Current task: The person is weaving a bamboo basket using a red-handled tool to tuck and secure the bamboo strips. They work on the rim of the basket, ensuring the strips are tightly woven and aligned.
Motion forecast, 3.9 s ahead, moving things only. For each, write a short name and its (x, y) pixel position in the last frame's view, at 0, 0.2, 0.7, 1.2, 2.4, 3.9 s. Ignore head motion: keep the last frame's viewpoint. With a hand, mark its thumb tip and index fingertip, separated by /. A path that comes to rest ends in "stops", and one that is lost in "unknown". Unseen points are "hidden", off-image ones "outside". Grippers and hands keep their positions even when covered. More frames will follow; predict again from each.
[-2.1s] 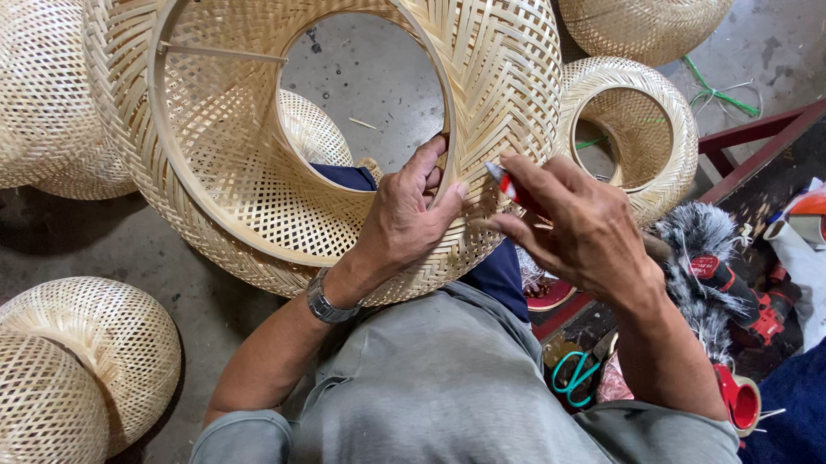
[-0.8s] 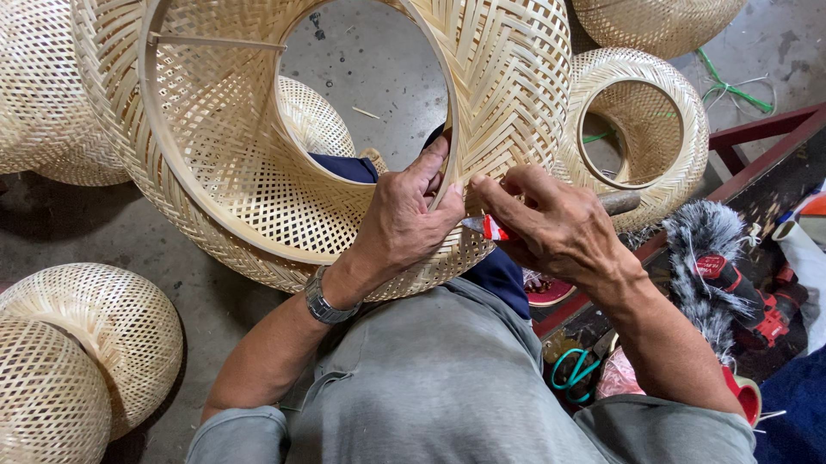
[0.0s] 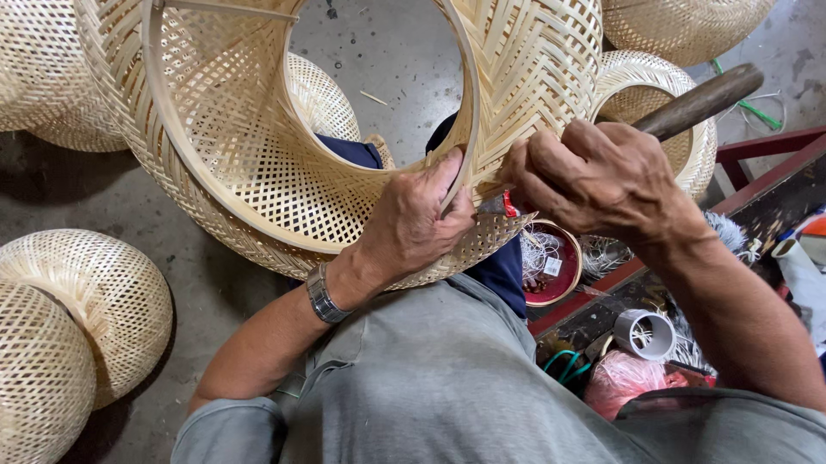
large woven bamboo basket: (287, 122) (285, 122) (284, 121) (285, 117) (292, 112) (263, 88)
knife with red wrap and long wooden handle: (511, 204) (510, 204) (507, 206) (570, 198) (594, 169) (583, 175)
left hand: (463, 193)/(467, 158) (465, 197)/(464, 153) (467, 191)/(465, 148) (462, 186)/(462, 169) (484, 175)/(466, 183) (465, 64)/(479, 41)
right hand: (527, 163)/(522, 148) (521, 163)/(525, 145) (513, 170)/(518, 151) (528, 169)/(550, 141) (535, 159)/(602, 94) (569, 173)/(605, 106)

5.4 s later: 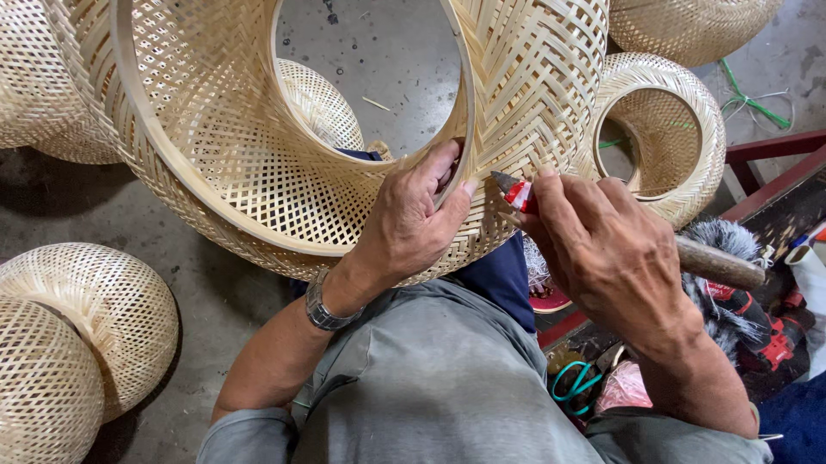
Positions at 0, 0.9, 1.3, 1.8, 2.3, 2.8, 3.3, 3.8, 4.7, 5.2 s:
knife with red wrap and long wooden handle: (520, 195) (516, 192) (519, 198) (520, 195) (515, 189) (516, 184) (517, 188) (522, 191) (518, 173) (520, 174)
right hand: (527, 225)/(542, 169) (516, 222)/(532, 165) (521, 230)/(535, 173) (527, 230)/(538, 171) (527, 232)/(543, 166) (528, 215)/(540, 159) (534, 225)/(539, 167) (530, 230)/(537, 177) (529, 202)/(529, 158) (533, 210)/(540, 154)

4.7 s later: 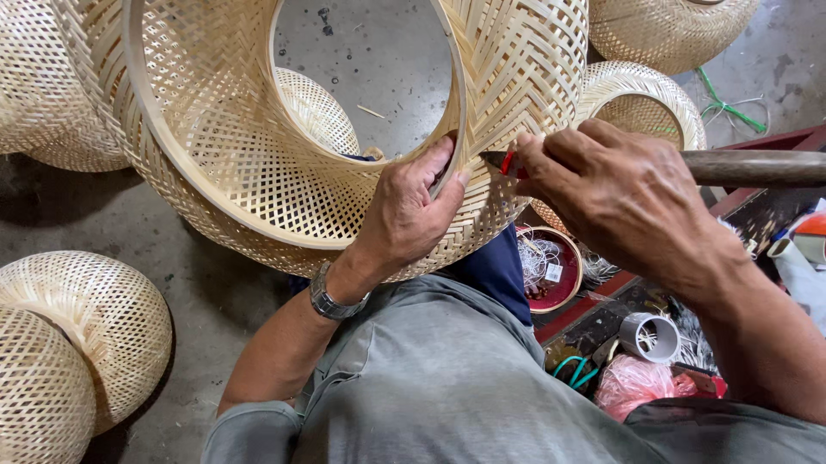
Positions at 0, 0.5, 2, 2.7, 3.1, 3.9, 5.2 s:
knife with red wrap and long wooden handle: (510, 164) (512, 164) (500, 158) (495, 159) (496, 157) (518, 170) (515, 181)
left hand: (465, 172)/(469, 135) (468, 172)/(470, 134) (469, 163)/(472, 109) (470, 159)/(473, 108) (471, 161)/(472, 114) (476, 167)/(478, 120) (479, 166)/(481, 123)
right hand: (521, 191)/(520, 148) (525, 199)/(530, 145) (521, 188)/(498, 151) (506, 181)/(500, 158) (517, 195)/(506, 163) (523, 200)/(512, 153) (516, 206)/(517, 162)

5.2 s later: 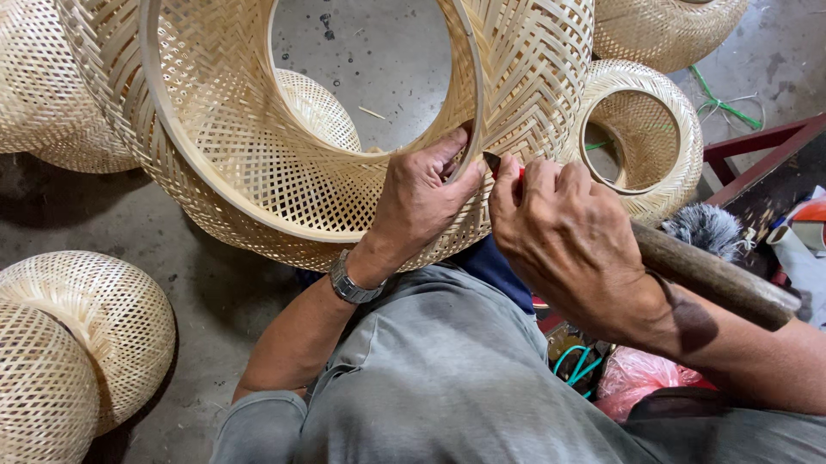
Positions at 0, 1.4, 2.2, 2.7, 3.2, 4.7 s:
large woven bamboo basket: (276, 110) (278, 101) (280, 94) (285, 90) stops
knife with red wrap and long wooden handle: (520, 177) (506, 167) (515, 170) (555, 188) (526, 182) (570, 189)
left hand: (484, 162)/(486, 120) (477, 159)/(483, 127) (475, 158)/(480, 134) (481, 163)/(479, 143) (481, 166)/(479, 143) (485, 140)/(473, 136)
right hand: (520, 200)/(522, 158) (508, 197)/(506, 156) (514, 195)/(516, 159) (507, 195)/(520, 143) (510, 186)/(505, 152) (508, 186)/(585, 108)

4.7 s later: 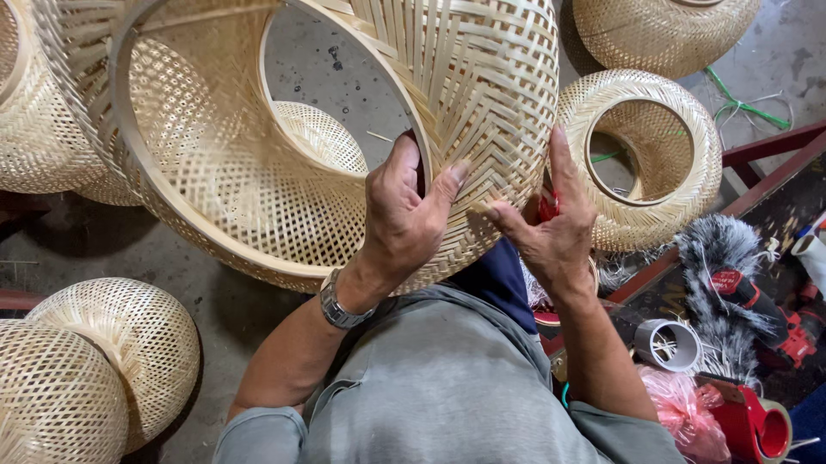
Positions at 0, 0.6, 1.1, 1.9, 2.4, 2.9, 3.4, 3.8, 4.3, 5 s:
large woven bamboo basket: (265, 126) (267, 127) (267, 125) (253, 133) (250, 135) (253, 134) (259, 133) (279, 135) (272, 136) (273, 147)
knife with red wrap and long wooden handle: (549, 208) (544, 223) (542, 226) (491, 207) (490, 211) (491, 205) (594, 170) (572, 200) (544, 218) (546, 219)
left hand: (459, 165)/(449, 161) (463, 167)/(434, 182) (418, 58)/(388, 105) (425, 66)/(436, 73) (418, 76)/(433, 90) (423, 76)/(447, 71) (451, 125)/(420, 151) (478, 149)/(459, 124) (471, 164)/(461, 144) (476, 187)/(475, 156)
right hand: (487, 207)/(560, 128) (484, 224)/(561, 152) (493, 213)/(524, 157) (470, 210)/(480, 142) (461, 217)/(480, 143) (462, 222)/(471, 146) (536, 175)/(601, 91) (522, 186)/(576, 116) (509, 177)/(523, 150) (513, 184)/(531, 142)

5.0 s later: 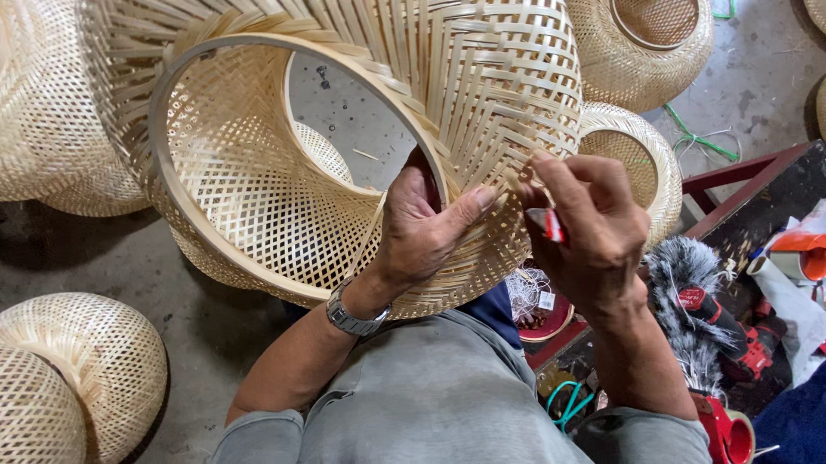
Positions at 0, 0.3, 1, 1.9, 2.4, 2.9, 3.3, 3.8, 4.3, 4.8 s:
large woven bamboo basket: (290, 151) (300, 155) (274, 129) (280, 140) (280, 147) (281, 145) (282, 147) (281, 155) stops
knife with red wrap and long wooden handle: (552, 226) (573, 205) (564, 186) (510, 227) (502, 226) (500, 206) (522, 213) (509, 182) (491, 175) (485, 174)
left hand: (485, 194)/(484, 166) (476, 197)/(473, 147) (436, 161)/(451, 186) (429, 139)/(456, 133) (430, 142)/(455, 139) (434, 146)/(459, 131) (438, 163)/(459, 132) (463, 184)/(463, 140) stops
right hand: (520, 192)/(540, 153) (538, 203)/(595, 119) (528, 189)/(567, 121) (498, 202)/(480, 171) (502, 211)/(476, 170) (476, 228)/(477, 173) (497, 235)/(512, 157) (511, 201)/(520, 138) (521, 199)/(513, 143) (498, 203)/(495, 144)

